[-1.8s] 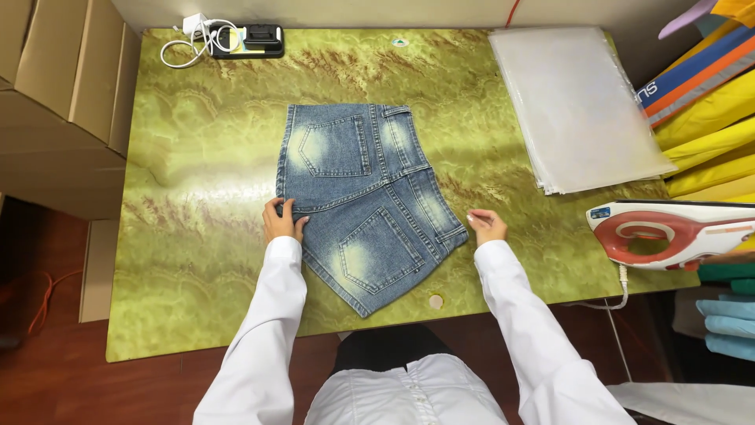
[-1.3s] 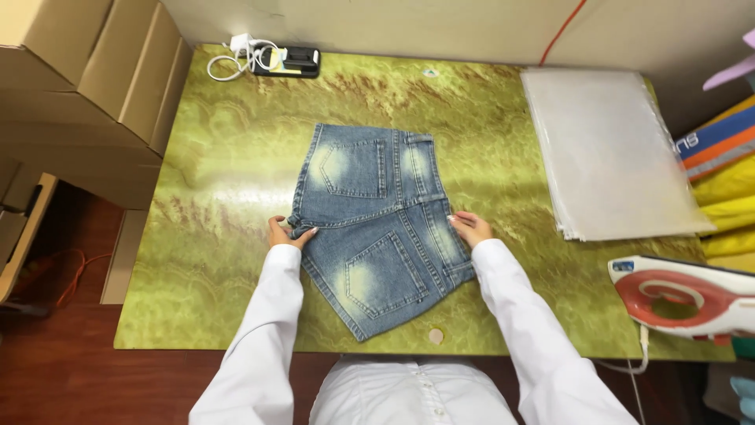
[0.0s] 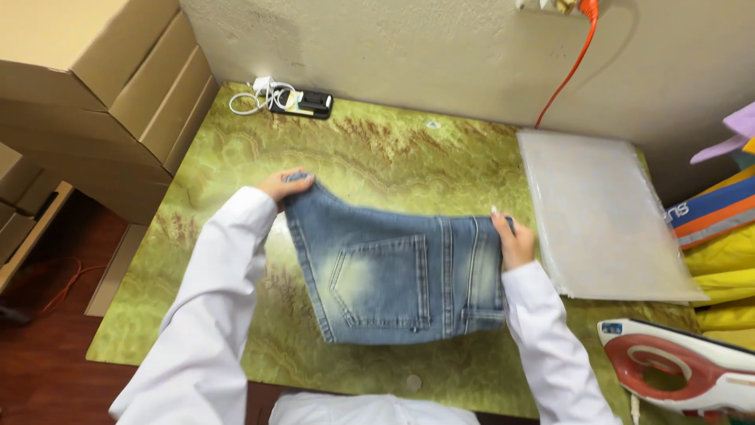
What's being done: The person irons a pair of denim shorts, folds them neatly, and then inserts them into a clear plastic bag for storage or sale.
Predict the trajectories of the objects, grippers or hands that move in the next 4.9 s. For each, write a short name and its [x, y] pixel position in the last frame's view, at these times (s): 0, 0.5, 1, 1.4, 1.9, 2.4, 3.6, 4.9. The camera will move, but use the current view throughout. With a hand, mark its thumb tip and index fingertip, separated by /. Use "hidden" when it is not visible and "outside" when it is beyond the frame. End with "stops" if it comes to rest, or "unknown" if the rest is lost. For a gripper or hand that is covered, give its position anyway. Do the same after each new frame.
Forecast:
blue denim shorts: [395, 272] [389, 246] [386, 236] [384, 237] [382, 238] [382, 239] [386, 231] [332, 246]
left hand: [318, 181]/[313, 179] [340, 258]/[323, 258] [329, 256]/[318, 252] [332, 272]/[323, 271] [327, 273]/[323, 274] [327, 283]/[322, 282] [384, 238]/[363, 221] [333, 249]/[314, 212]
right hand: [496, 212]/[499, 232] [470, 271]/[475, 265] [452, 273]/[462, 269] [449, 285]/[456, 279] [447, 281]/[451, 277] [447, 283]/[452, 281] [410, 245]/[421, 222] [368, 271]/[362, 239]

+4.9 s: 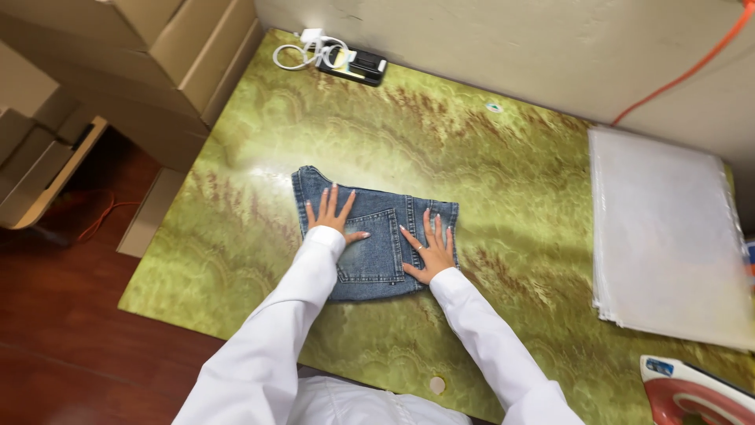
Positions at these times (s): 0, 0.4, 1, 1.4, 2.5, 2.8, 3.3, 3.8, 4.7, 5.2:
blue denim shorts: [373, 240] [312, 235] [275, 226] [280, 229] [268, 224] stops
clear plastic bag: [670, 234] [670, 234] [670, 234] [670, 234] [670, 234] [645, 235] [654, 238] [650, 229] stops
left hand: [368, 237]/[353, 194] [285, 242]/[254, 210] [221, 234]/[207, 198] [229, 210]/[220, 202] [421, 208]/[414, 187] [413, 207]/[405, 187] [413, 209]/[406, 189] stops
right hand: [402, 265]/[400, 230] [347, 224]/[338, 211] [287, 215]/[297, 185] [334, 223]/[356, 196] [575, 296]/[596, 295] [579, 284]/[586, 283] [608, 301]/[641, 306] [606, 284]/[639, 313] [608, 306]/[606, 315] [621, 285]/[622, 293]

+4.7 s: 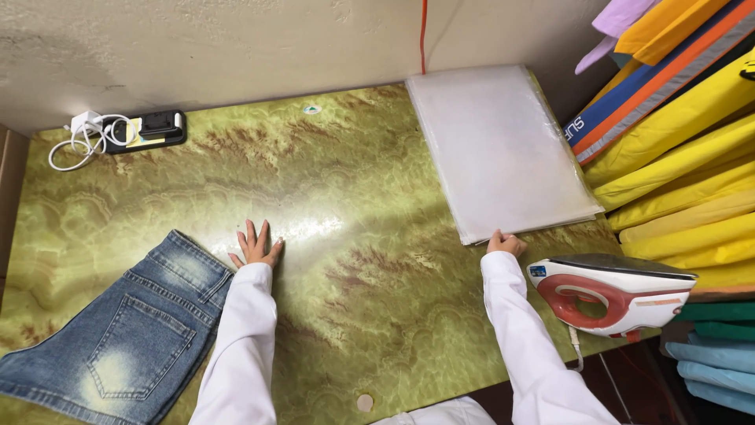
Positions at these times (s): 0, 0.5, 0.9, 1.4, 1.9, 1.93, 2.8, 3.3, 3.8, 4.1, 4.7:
clear plastic bag: [498, 151] [497, 150] [440, 170] [375, 198] [362, 207] [362, 207] [355, 216] [345, 218] [344, 212] stops
left hand: [281, 240]/[267, 223] [287, 243]/[268, 222] [291, 229]/[270, 225] [296, 233]/[306, 235] [287, 247]/[287, 252] [284, 249]/[284, 254] [305, 268]/[294, 263] [272, 285]/[275, 281] [232, 287]/[208, 280] [237, 291]/[213, 275] [229, 330]/[209, 305]
right hand: [497, 231]/[500, 239] [491, 212]/[495, 218] [394, 222]/[394, 226] [313, 241]/[316, 247] [289, 287]/[291, 276] [290, 288]/[289, 276] [305, 285]/[311, 284] [300, 266]/[310, 266] [290, 284]/[295, 272] [293, 269]/[300, 263] [286, 277]/[291, 267]

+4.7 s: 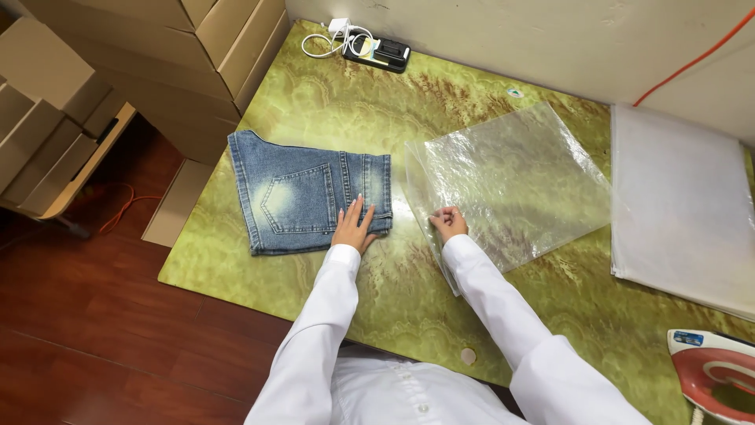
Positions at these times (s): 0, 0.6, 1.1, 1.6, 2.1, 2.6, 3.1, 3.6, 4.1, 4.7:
blue denim shorts: [307, 195] [307, 194] [319, 197] [344, 198] [345, 198] [358, 202] [354, 200] [362, 210] [424, 274] [437, 279]
clear plastic bag: [507, 191] [494, 190] [498, 186] [505, 186] [498, 187] [506, 202] [505, 202] [496, 196] [476, 166] [478, 165]
left hand: [376, 235]/[374, 206] [362, 235]/[366, 199] [365, 211]/[356, 197] [390, 222]/[389, 203] [398, 225]/[405, 200] [425, 226]/[427, 212] [410, 160]/[396, 148] [407, 155]/[398, 157] [399, 209]/[388, 211] [400, 206]/[398, 208]
right hand: [432, 219]/[438, 214] [414, 199]/[418, 194] [409, 199]/[415, 198] [433, 184]/[437, 183] [420, 193]/[421, 178] [417, 201]/[416, 187] [411, 223]/[415, 205] [404, 222]/[414, 204] [462, 242]/[454, 235] [507, 272]/[512, 278]

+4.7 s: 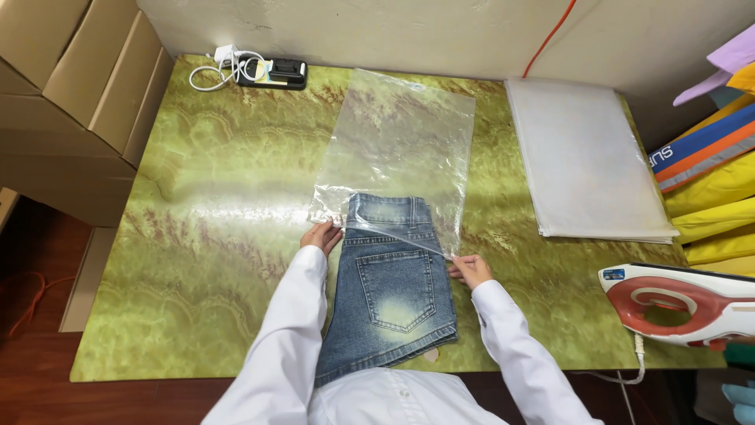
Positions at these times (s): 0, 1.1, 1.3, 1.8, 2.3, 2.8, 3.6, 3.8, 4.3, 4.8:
blue denim shorts: [389, 283] [384, 241] [385, 246] [389, 237] [391, 223] [385, 164] [391, 175] [380, 177] [374, 134] [366, 142]
clear plastic bag: [399, 163] [378, 159] [378, 160] [378, 157] [377, 152] [374, 148] [378, 157] [370, 161] [366, 152] [360, 158]
left hand: [333, 222]/[332, 225] [335, 235]/[331, 236] [335, 252]/[327, 240] [344, 245]/[329, 230] [338, 236]/[337, 231] [332, 233]/[339, 229] [323, 238]/[327, 242] [310, 241]/[317, 247] [300, 233]/[310, 242] [370, 229]/[362, 235]
right hand: [452, 258]/[459, 261] [431, 231]/[441, 232] [428, 243]/[432, 233] [437, 242]/[439, 239] [402, 258]/[407, 256] [398, 195]/[398, 197] [398, 226]/[398, 224] [375, 223]/[373, 226] [359, 176]/[367, 180] [426, 266]/[423, 252]

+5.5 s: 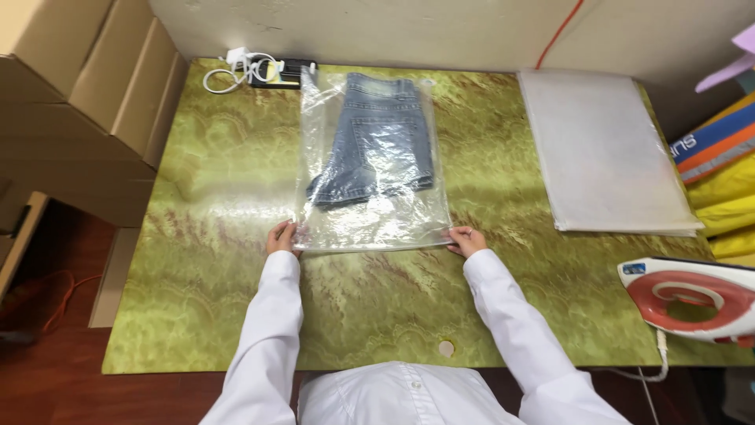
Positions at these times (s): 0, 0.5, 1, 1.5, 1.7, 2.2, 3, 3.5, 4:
blue denim shorts: [379, 142] [379, 145] [385, 166] [388, 157] [383, 143] [385, 182] [386, 183] [387, 185] [382, 189]
clear plastic bag: [372, 161] [374, 165] [381, 188] [379, 171] [377, 154] [379, 180] [380, 181] [380, 183] [374, 188]
left hand: [297, 222]/[288, 223] [310, 221]/[310, 223] [310, 241]/[311, 244] [306, 213]/[298, 212] [297, 182]/[289, 182] [302, 247]/[296, 241] [301, 241]/[300, 243] [299, 240]/[298, 243] [291, 246]/[293, 251]
right hand: [450, 232]/[452, 229] [442, 215]/[444, 212] [458, 223]/[455, 229] [464, 189]/[463, 190] [469, 162]/[467, 165] [457, 232]/[459, 231] [457, 234]/[459, 237] [449, 223]/[449, 227] [450, 243]/[457, 246]

